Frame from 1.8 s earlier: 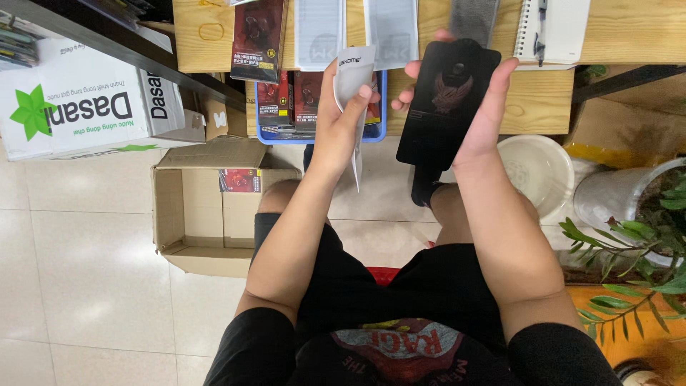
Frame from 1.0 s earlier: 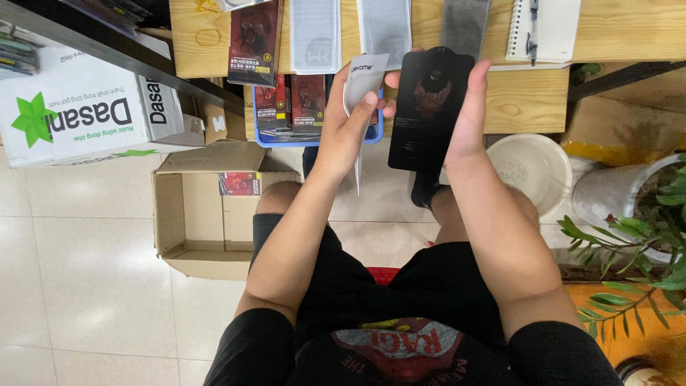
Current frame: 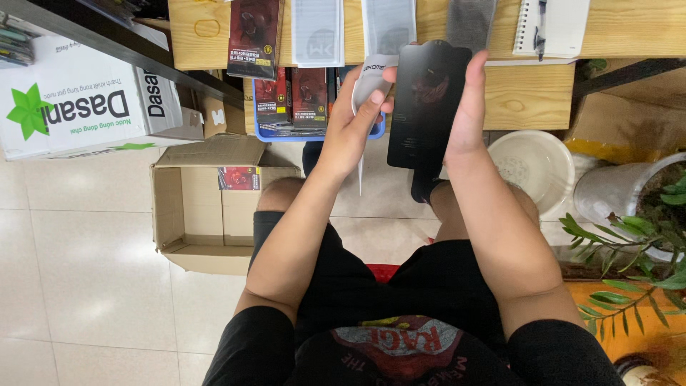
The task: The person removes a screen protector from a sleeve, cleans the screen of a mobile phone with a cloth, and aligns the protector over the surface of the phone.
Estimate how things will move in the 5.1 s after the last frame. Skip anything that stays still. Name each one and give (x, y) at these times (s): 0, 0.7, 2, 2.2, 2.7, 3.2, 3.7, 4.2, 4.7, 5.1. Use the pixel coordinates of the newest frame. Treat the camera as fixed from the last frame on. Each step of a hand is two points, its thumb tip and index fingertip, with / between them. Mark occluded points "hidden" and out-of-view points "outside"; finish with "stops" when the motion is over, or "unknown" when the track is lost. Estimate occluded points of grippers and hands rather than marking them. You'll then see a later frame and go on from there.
black glass screen protector: (428, 106) (427, 106) (412, 97) (383, 106) (380, 111) (377, 116) (363, 123) (362, 116) (364, 105) (373, 113)
white WEKOME paper sleeve: (366, 91) (366, 91) (354, 91) (379, 88) (389, 99) (375, 44) (357, 50) (358, 42) (356, 36) (360, 48)
gray cleaning cloth: (471, 21) (471, 21) (471, 21) (471, 21) (471, 21) (471, 21) (465, 45) (426, 63) (442, 68) (409, 80)
left hand: (379, 95)/(381, 70) (379, 94)/(381, 71) (380, 100)/(356, 63) (398, 109)/(371, 98) (409, 111)/(403, 84) (343, 90)/(406, 94) (319, 93)/(395, 94) (321, 85)/(394, 88) (331, 75)/(388, 74) (356, 84)/(391, 78)
right hand: (484, 57)/(407, 56) (483, 52)/(410, 49) (439, 71)/(423, 35) (395, 88)/(398, 47) (405, 78)/(419, 40) (467, 41)/(470, 24) (471, 49)/(494, 54) (444, 69)/(444, 50) (450, 52)/(459, 62) (407, 83)/(420, 91)

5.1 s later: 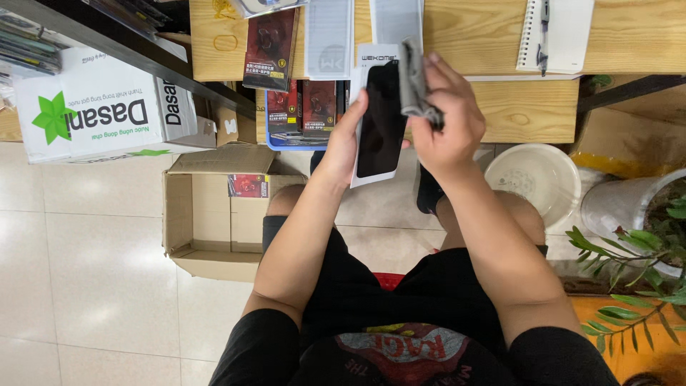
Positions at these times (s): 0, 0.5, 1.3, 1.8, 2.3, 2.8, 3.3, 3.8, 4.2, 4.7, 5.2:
black glass screen protector: (381, 120) (349, 90) (380, 117) (387, 115) (330, 83) (407, 127) (357, 95) (341, 104) (380, 112) (375, 146) (371, 139)
white WEKOME paper sleeve: (370, 59) (331, 35) (377, 53) (377, 52) (285, 36) (397, 82) (330, 40) (313, 33) (373, 46) (382, 53) (365, 63)
gray cleaning cloth: (416, 84) (355, 142) (416, 111) (420, 99) (367, 134) (438, 81) (350, 146) (424, 112) (422, 85) (380, 96) (387, 100)
left hand: (365, 92)/(399, 88) (315, 77)/(374, 81) (361, 93)/(389, 77) (365, 93)/(393, 76) (292, 66)/(349, 50) (395, 111)/(405, 83) (325, 79)/(378, 73) (294, 72)/(369, 74) (362, 87)/(402, 97) (365, 95)/(393, 75) (353, 102)/(387, 83)
right hand: (414, 92)/(426, 100) (351, 152)/(353, 157) (418, 90)/(435, 90) (419, 86)/(432, 93) (366, 128)/(379, 124) (450, 68)/(454, 79) (351, 145)/(368, 138) (447, 77)/(446, 73) (423, 82)/(437, 64) (406, 110)/(381, 84) (418, 111)/(389, 90)

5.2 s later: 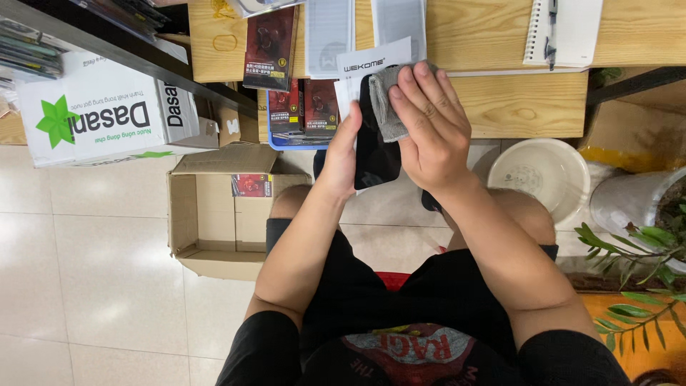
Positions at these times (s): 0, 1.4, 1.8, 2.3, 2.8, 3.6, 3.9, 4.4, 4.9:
black glass screen protector: (374, 139) (334, 109) (350, 122) (363, 123) (383, 123) (325, 100) (353, 110) (386, 141) (390, 160)
white WEKOME paper sleeve: (367, 62) (299, 45) (326, 55) (346, 52) (380, 58) (279, 58) (317, 63) (381, 84) (386, 86)
gray cleaning cloth: (390, 102) (343, 199) (452, 112) (443, 104) (446, 69) (339, 171) (391, 134) (416, 111) (413, 111)
left hand: (356, 102)/(390, 82) (294, 87)/(356, 74) (308, 100)/(372, 82) (322, 98)/(387, 90) (363, 94)/(400, 87) (290, 77)/(338, 54) (324, 86)/(378, 67) (381, 112)/(400, 93) (391, 114)/(403, 97)
right hand: (423, 111)/(392, 90) (351, 197)/(331, 195) (487, 80)/(481, 70) (455, 70)/(459, 64) (451, 76)/(456, 46) (347, 181)/(325, 188) (392, 114)/(408, 111) (416, 91)/(429, 98) (416, 98)/(428, 102)

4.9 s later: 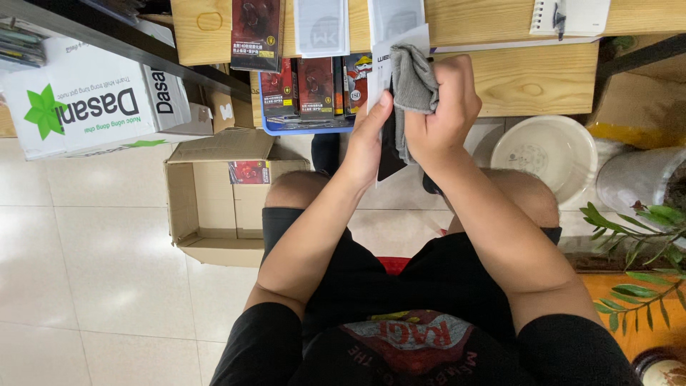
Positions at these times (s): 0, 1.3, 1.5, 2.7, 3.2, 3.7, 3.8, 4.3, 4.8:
black glass screen protector: (388, 145) (333, 87) (340, 100) (375, 78) (362, 84) (388, 127) (386, 153) (393, 134) (356, 95)
white WEKOME paper sleeve: (382, 64) (283, 16) (294, 24) (364, 34) (340, 37) (380, 53) (394, 56) (386, 61) (310, 48)
gray cleaning cloth: (411, 91) (361, 157) (442, 75) (391, 100) (377, 116) (416, 98) (404, 115) (423, 97) (340, 166)
left hand: (387, 95)/(400, 76) (284, 63)/(351, 33) (292, 72)/(363, 42) (347, 78)/(396, 82) (324, 76)/(400, 70) (378, 91)/(413, 76) (384, 102)/(413, 91) (390, 100)/(414, 82) (313, 73)/(381, 57)
right hand: (413, 77)/(426, 81) (368, 152)/(372, 144) (463, 44)/(467, 54) (378, 118)/(362, 121) (363, 152)/(346, 153) (414, 74)/(427, 72) (400, 94)/(413, 91) (420, 74)/(432, 79) (354, 151)/(338, 153)

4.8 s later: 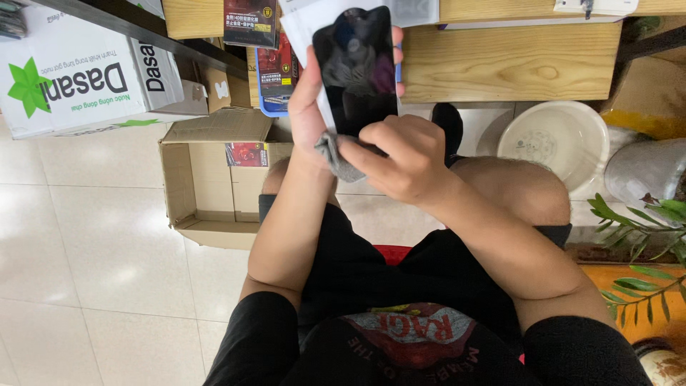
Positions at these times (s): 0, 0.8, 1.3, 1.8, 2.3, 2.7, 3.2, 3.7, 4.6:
black glass screen protector: (359, 77) (363, 80) (354, 87) (310, 78) (343, 81) (382, 111) (324, 73) (323, 78) (352, 78)
white WEKOME paper sleeve: (309, 21) (330, 91) (322, 38) (281, 99) (308, 96) (367, 44) (293, 86) (289, 93) (313, 86)
gray cleaning cloth: (341, 157) (445, 64) (376, 86) (376, 135) (452, 60) (399, 62) (338, 146) (391, 132) (492, 37)
left hand: (312, 50)/(388, 33) (319, 33)/(388, 17) (330, 44)/(380, 26) (247, 35)/(309, 22) (290, 33)/(357, 16) (380, 43)/(411, 28) (272, 29)/(338, 23) (263, 33)/(296, 6) (297, 31)/(378, 8)
right hand: (356, 140)/(338, 142) (454, 45)/(453, 26) (393, 84)/(379, 69) (381, 128)/(371, 119) (460, 45)/(485, 7) (429, 56)/(422, 32) (330, 171)/(316, 168) (411, 124)/(411, 106) (508, 21)/outside

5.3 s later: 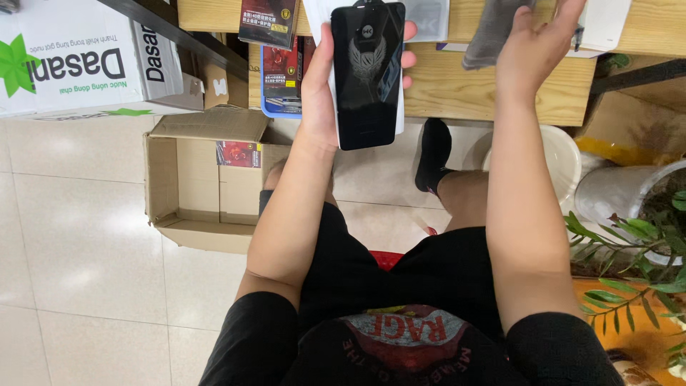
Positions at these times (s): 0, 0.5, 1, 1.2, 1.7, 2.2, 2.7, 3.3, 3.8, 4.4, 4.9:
black glass screen protector: (368, 75) (371, 72) (366, 72) (366, 72) (381, 79) (416, 79) (414, 79) (430, 96) (436, 109) (484, 90) (460, 100)
white WEKOME paper sleeve: (325, 16) (324, 11) (318, 15) (317, 13) (370, 1) (425, 62) (421, 57) (412, 46) (421, 54) (415, 89) (404, 92)
gray cleaning cloth: (495, 32) (502, 17) stops
left hand: (325, 29)/(397, 17) (328, 26)/(400, 11) (323, 26)/(397, 12) (323, 25)/(396, 11) (349, 32)/(417, 28) (430, 80)/(406, 76) (433, 82)/(403, 72) (406, 70)/(458, 78) (418, 78)/(464, 87) (410, 71)/(413, 90) (399, 88)/(407, 75)
right hand: (526, 10)/outside (437, 360)/(388, 372) (433, 362)/(405, 359) (430, 334)/(413, 330) (489, 92)/(501, 101) (432, 61)/(452, 35) (435, 52)/(455, 17) (524, 42)/(487, 11) (550, 41)/(503, 11) (603, 9)/(539, 4) (516, 29)/(482, 22)

